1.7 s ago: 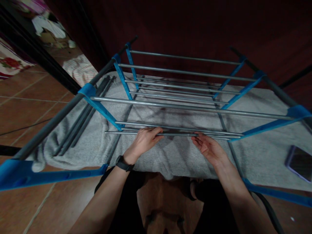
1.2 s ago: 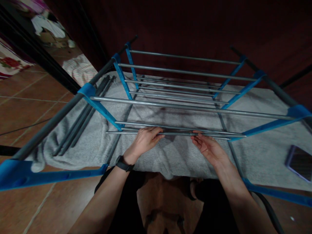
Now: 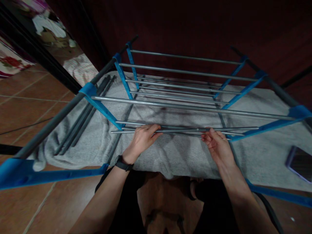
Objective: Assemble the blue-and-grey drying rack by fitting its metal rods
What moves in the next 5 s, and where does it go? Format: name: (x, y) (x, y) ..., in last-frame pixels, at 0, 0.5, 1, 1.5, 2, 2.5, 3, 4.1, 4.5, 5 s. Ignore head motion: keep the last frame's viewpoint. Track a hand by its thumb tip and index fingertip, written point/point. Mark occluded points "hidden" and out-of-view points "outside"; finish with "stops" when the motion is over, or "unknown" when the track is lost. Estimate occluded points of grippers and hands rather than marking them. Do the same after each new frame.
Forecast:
right hand: (210, 130)/(210, 132) (219, 128)/(219, 129) (217, 129)/(219, 128) (220, 127)/(221, 127) (221, 127)/(221, 128) (222, 127)/(219, 127) (219, 128)/(219, 128) stops

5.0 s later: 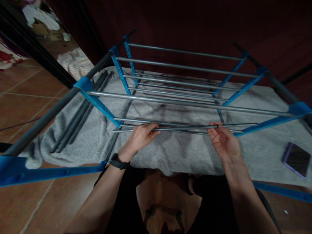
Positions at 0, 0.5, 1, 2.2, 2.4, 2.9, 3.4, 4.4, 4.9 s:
thin silver metal rod: (182, 128) (182, 128) (179, 127) (177, 125) (177, 125) (175, 123) (178, 121) stops
left hand: (159, 132)/(158, 130) (159, 132)/(158, 129) (159, 130)/(158, 127) (154, 127)/(155, 124) (154, 127)/(155, 123) (152, 123)/(151, 119) (152, 123)/(151, 118) stops
right hand: (219, 126)/(220, 126) (219, 125)/(220, 125) (220, 125)/(221, 125) (225, 124)/(224, 125) (224, 125)/(225, 125) (223, 125)/(224, 126) (226, 122)/(227, 124) (230, 122)/(230, 123) (225, 123)/(227, 123)

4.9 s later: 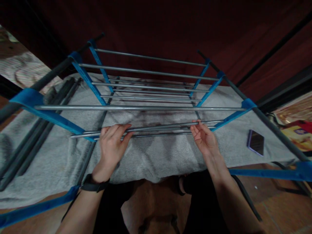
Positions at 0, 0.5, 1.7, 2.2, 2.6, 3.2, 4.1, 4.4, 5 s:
left hand: (133, 133)/(131, 128) (131, 133)/(135, 129) (131, 132)/(139, 125) (135, 132)/(140, 125) (136, 133)/(142, 126) (136, 133)/(142, 127) (122, 135)/(128, 128) (122, 134)/(127, 128) (121, 131)/(124, 126)
right hand: (199, 123)/(201, 123) (196, 125)/(198, 124) (195, 126)/(199, 126) (195, 125)/(198, 126) (195, 127)/(198, 127) (194, 127)/(197, 131) (198, 130)/(198, 129) (197, 130)/(197, 131) (203, 130)/(205, 129)

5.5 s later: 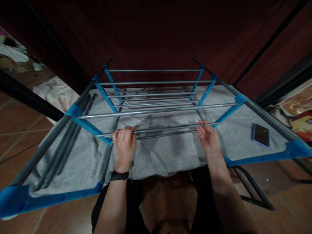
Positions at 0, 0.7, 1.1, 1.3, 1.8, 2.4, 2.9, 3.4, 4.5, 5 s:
left hand: (133, 135)/(136, 130) (137, 134)/(141, 130) (142, 133)/(143, 129) (141, 133)/(142, 129) (143, 133)/(143, 129) (144, 134)/(143, 130) (144, 134)/(142, 130) (143, 134)/(142, 131) (142, 134)/(142, 130) (135, 133)/(138, 129)

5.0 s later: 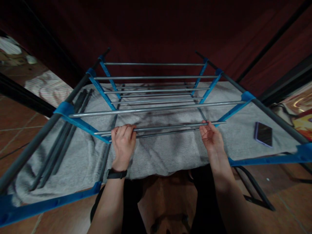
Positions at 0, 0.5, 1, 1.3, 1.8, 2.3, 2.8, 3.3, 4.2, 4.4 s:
left hand: (134, 132)/(137, 128) (128, 131)/(130, 128) (123, 134)/(128, 126) (123, 134)/(128, 128) (122, 135)/(128, 128) (124, 134)/(129, 129) (125, 134)/(130, 129) (125, 134)/(130, 130) (137, 133)/(138, 129) (138, 133)/(139, 130)
right hand: (208, 122)/(210, 123) (210, 122)/(211, 124) (210, 122)/(211, 122) (210, 122)/(211, 122) (210, 123)/(210, 121) (210, 122)/(212, 122) (211, 123)/(212, 123) (210, 122)/(211, 123) (215, 124)/(216, 123) (214, 123)/(215, 123)

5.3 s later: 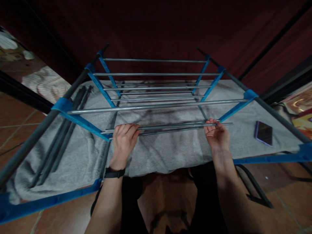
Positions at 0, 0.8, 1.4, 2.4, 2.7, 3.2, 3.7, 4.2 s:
left hand: (140, 131)/(140, 127) (138, 131)/(139, 127) (136, 130)/(137, 127) (134, 129)/(135, 126) (134, 128)/(135, 127) stops
right hand: (216, 123)/(216, 122) (214, 121)/(215, 121) (213, 121)/(214, 120) (210, 118)/(210, 119) (210, 118)/(209, 119) (208, 119)/(208, 119) (209, 118)/(209, 119) (211, 117)/(211, 119)

